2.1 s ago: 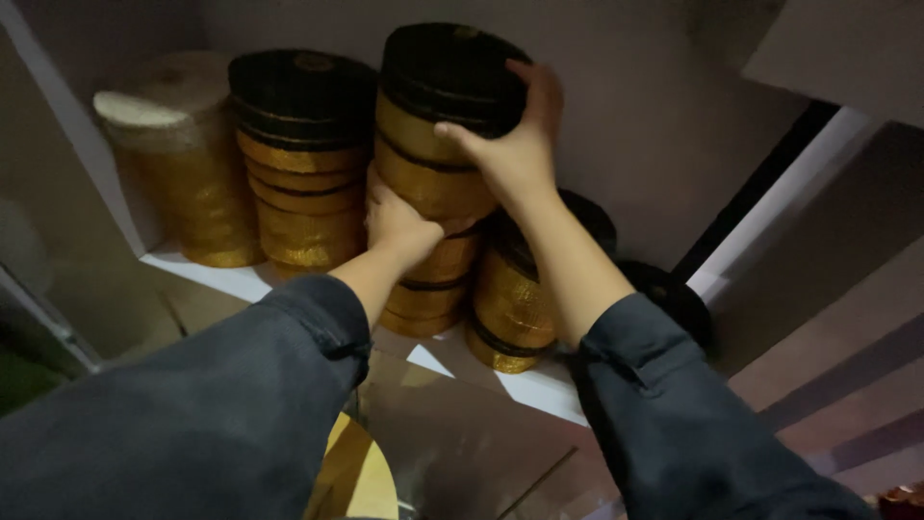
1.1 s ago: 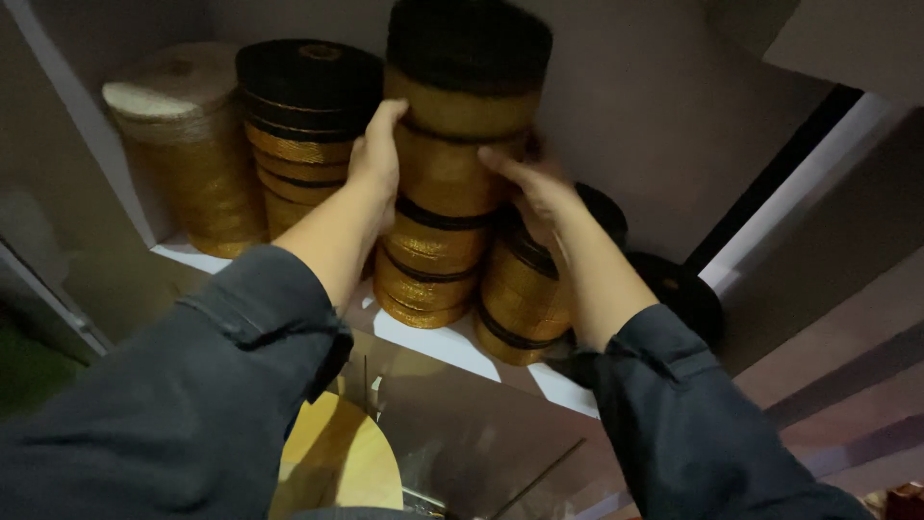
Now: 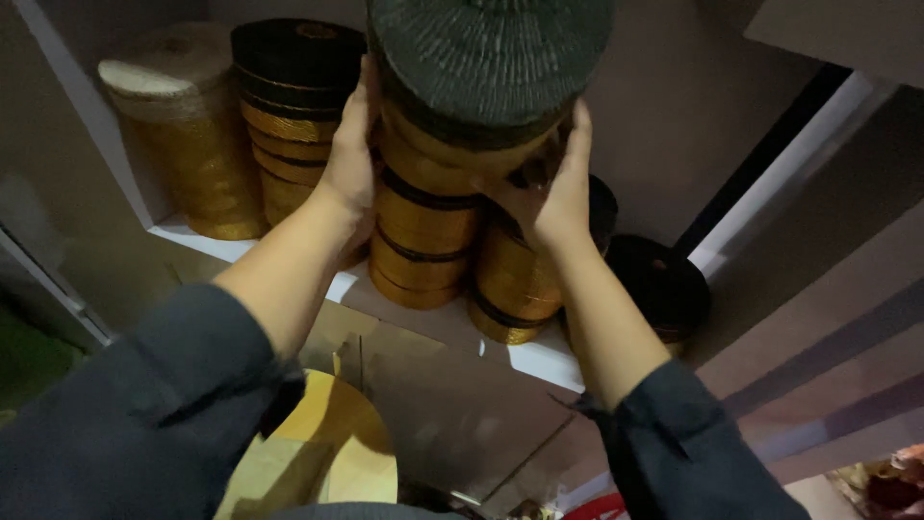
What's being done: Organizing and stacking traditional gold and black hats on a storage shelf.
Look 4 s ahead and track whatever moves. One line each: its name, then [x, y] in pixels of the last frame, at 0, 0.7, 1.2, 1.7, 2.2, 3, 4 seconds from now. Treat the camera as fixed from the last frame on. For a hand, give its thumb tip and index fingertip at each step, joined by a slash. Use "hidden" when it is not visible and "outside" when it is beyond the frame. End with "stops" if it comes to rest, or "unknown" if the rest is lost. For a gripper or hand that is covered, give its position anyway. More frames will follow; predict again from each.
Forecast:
black-topped hat with gold band: [485, 61] [576, 221] [667, 277] [701, 292] [789, 285] [742, 275] [733, 257]
black-topped hat with gold band: [465, 152] [542, 352] [594, 373] [635, 389] [737, 380] [699, 359] [698, 336]
left hand: [356, 79]/[393, 54] [460, 245]/[489, 245] [544, 272]/[550, 272] [563, 302]/[597, 310] [645, 300]/[677, 314] [624, 292]/[637, 326] [653, 307]/[679, 321]
right hand: [476, 178]/[565, 88] [515, 357]/[606, 285] [572, 391]/[665, 342] [643, 418]/[752, 366] [761, 408]/outside [715, 331]/[860, 307] [700, 320]/[804, 261]

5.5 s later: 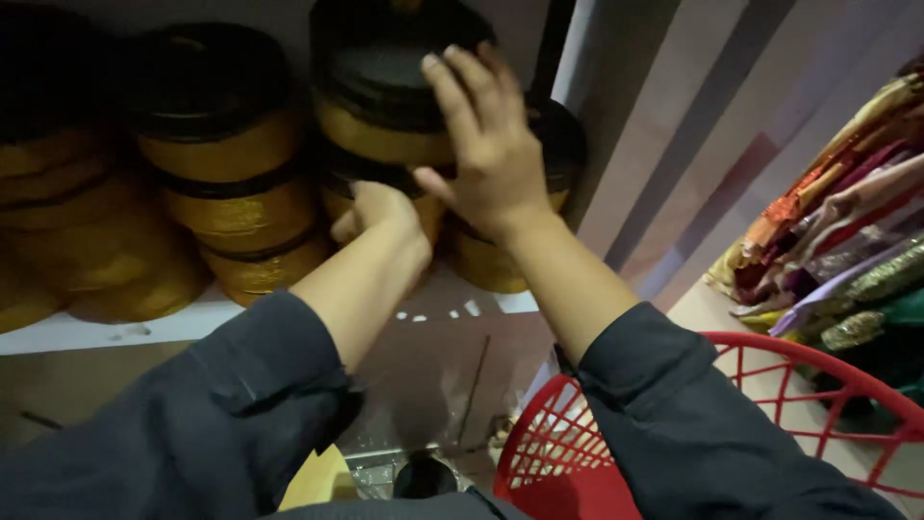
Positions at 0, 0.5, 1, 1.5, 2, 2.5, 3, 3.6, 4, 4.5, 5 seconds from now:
black-topped hat with gold band: [400, 84] [371, 124] [370, 129] [367, 138] [368, 139] [371, 140] [373, 143] [359, 152] [312, 175] stops
black-topped hat with gold band: [546, 162] [546, 162] [546, 162] [546, 162] [546, 162] [546, 162] [497, 166] [498, 168] [466, 190] stops
left hand: [342, 181]/[367, 212] [285, 111]/[314, 143] [299, 108]/[324, 161] [323, 113]/[321, 175] [395, 87]/[356, 48] [401, 74]/[399, 47] [430, 79]/[381, 28] [430, 154]/[401, 85] [392, 176]/[358, 105] [276, 242]/[220, 148] [243, 265]/[181, 164]
right hand: [423, 173]/[428, 63] [373, 207]/[346, 108] [385, 209]/[349, 109] [386, 218]/[346, 124] [390, 157]/[402, 93] [362, 154]/[397, 100] [441, 155]/[476, 90] [484, 204]/[489, 143] [392, 220]/[393, 130] [341, 236]/[329, 148] [281, 252]/[274, 160]

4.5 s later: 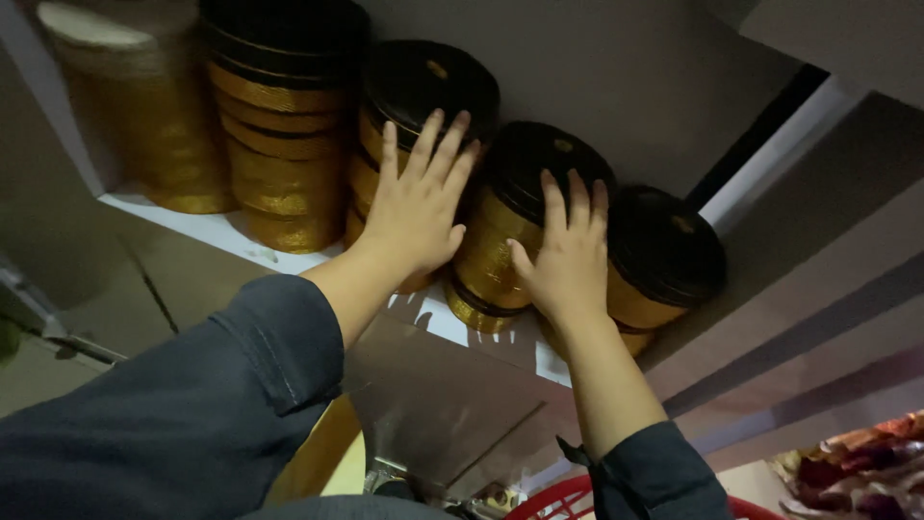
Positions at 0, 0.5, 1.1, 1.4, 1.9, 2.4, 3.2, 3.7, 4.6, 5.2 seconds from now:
left hand: [462, 227]/[469, 139] [430, 233]/[441, 140] [339, 215]/[330, 109] [317, 206]/[300, 99] [277, 194]/[269, 92] [288, 191]/[248, 106] [311, 156]/[258, 56] [352, 174]/[328, 75] [404, 254]/[347, 211] [413, 236]/[371, 254]
right hand: [512, 246]/[548, 173] [462, 238]/[505, 165] [354, 198]/[370, 107] [347, 193]/[368, 109] [366, 198]/[414, 122] [354, 268]/[381, 207] [382, 233]/[400, 161] [414, 226]/[443, 147] [478, 300]/[530, 307] [482, 307]/[533, 301]

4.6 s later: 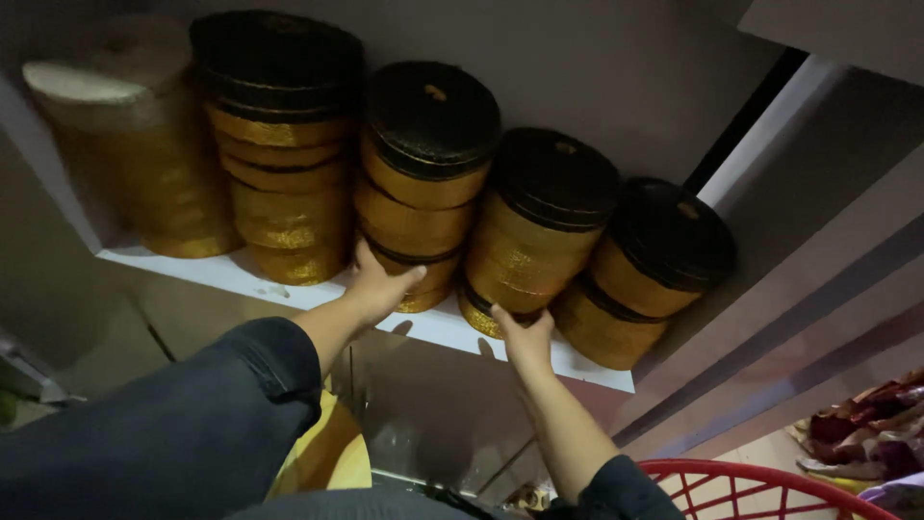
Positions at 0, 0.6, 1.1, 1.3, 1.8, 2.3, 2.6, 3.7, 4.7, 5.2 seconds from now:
black-topped hat with gold band: [663, 248] [663, 248] [670, 249] [681, 252] [658, 253] stops
left hand: [421, 271]/[357, 235] [430, 252]/[386, 274] [488, 249]/[433, 221] [527, 237]/[457, 221] [532, 226]/[477, 224] [479, 277]/[470, 318] [482, 277]/[468, 320] [305, 174]/[205, 115] [261, 146]/[227, 36] [283, 111]/[228, 21]
right hand: [500, 306]/[551, 305] [504, 312]/[554, 299] [606, 286]/[680, 252] [629, 286]/[705, 248] [648, 296]/[727, 265] [640, 342]/[638, 353] [640, 343]/[641, 352] [390, 263]/[400, 202] [411, 220]/[411, 142] [422, 211]/[421, 138]

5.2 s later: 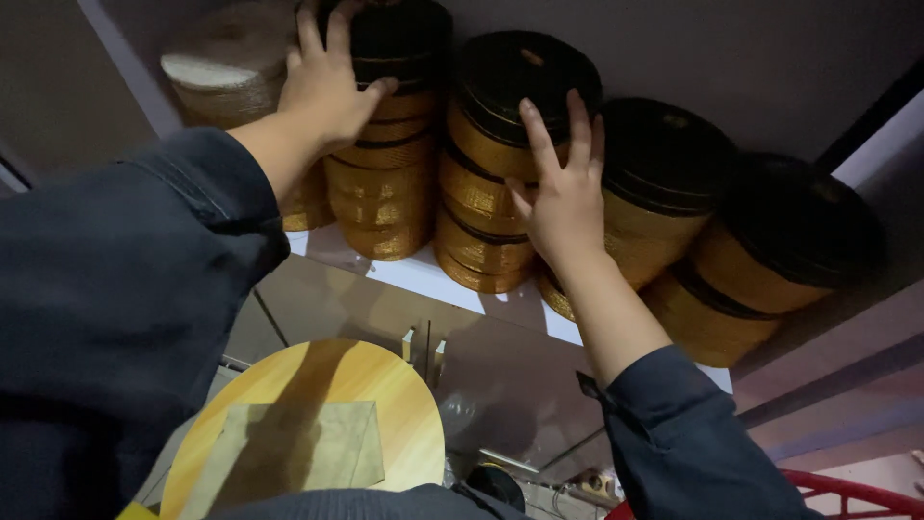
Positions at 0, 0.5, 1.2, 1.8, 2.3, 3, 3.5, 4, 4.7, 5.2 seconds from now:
orange-gold striped black hat with sun emblem: [381, 75] [390, 92] [390, 83] [387, 60] [380, 103] [351, 159] [364, 224] [349, 240] [314, 216] [343, 172]
left hand: [387, 87]/[346, 0] [306, 62]/[327, 96] [315, 13]/[360, 68] [301, 50]/[343, 69] [259, 76]/[342, 69] [329, 233]/[357, 170] [296, 174]/[335, 161] [290, 182]/[318, 176] [257, 183]/[297, 179] [233, 147]/[272, 147]
right hand: [514, 186]/[521, 106] [410, 187]/[450, 141] [399, 168]/[438, 133] [414, 157]/[441, 114] [452, 151]/[456, 139] [445, 141]/[389, 142] [436, 237]/[411, 192] [410, 258]/[407, 180] [456, 211]/[404, 185] [438, 152]/[394, 152]

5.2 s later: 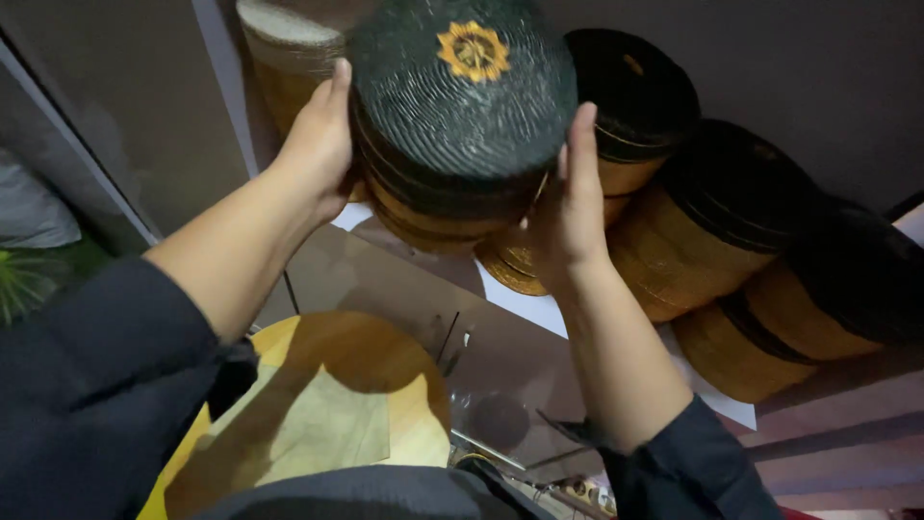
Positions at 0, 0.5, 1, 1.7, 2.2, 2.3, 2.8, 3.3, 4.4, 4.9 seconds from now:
orange-gold striped black hat with sun emblem: [459, 116] [470, 65] [487, 58] [507, 38] [525, 34] [529, 32] [704, 2] stops
left hand: [345, 63]/[374, 74] outside/[407, 17] [478, 83]/[400, 12] [476, 89]/[401, 19] [474, 81]/[399, 23] [477, 85]/[403, 26] [613, 126]/[622, 24] [595, 134]/[631, 36] [659, 178]/[700, 84] [675, 183]/[718, 92]
right hand: [591, 111]/[516, 104] [470, 133]/[562, 69] [501, 125]/[559, 66] [491, 154]/[545, 82] [498, 185]/[532, 104] [521, 175]/[550, 96] [647, 169]/[754, 80] [660, 166]/[721, 75] [741, 240]/[806, 178] [802, 278]/[915, 230]

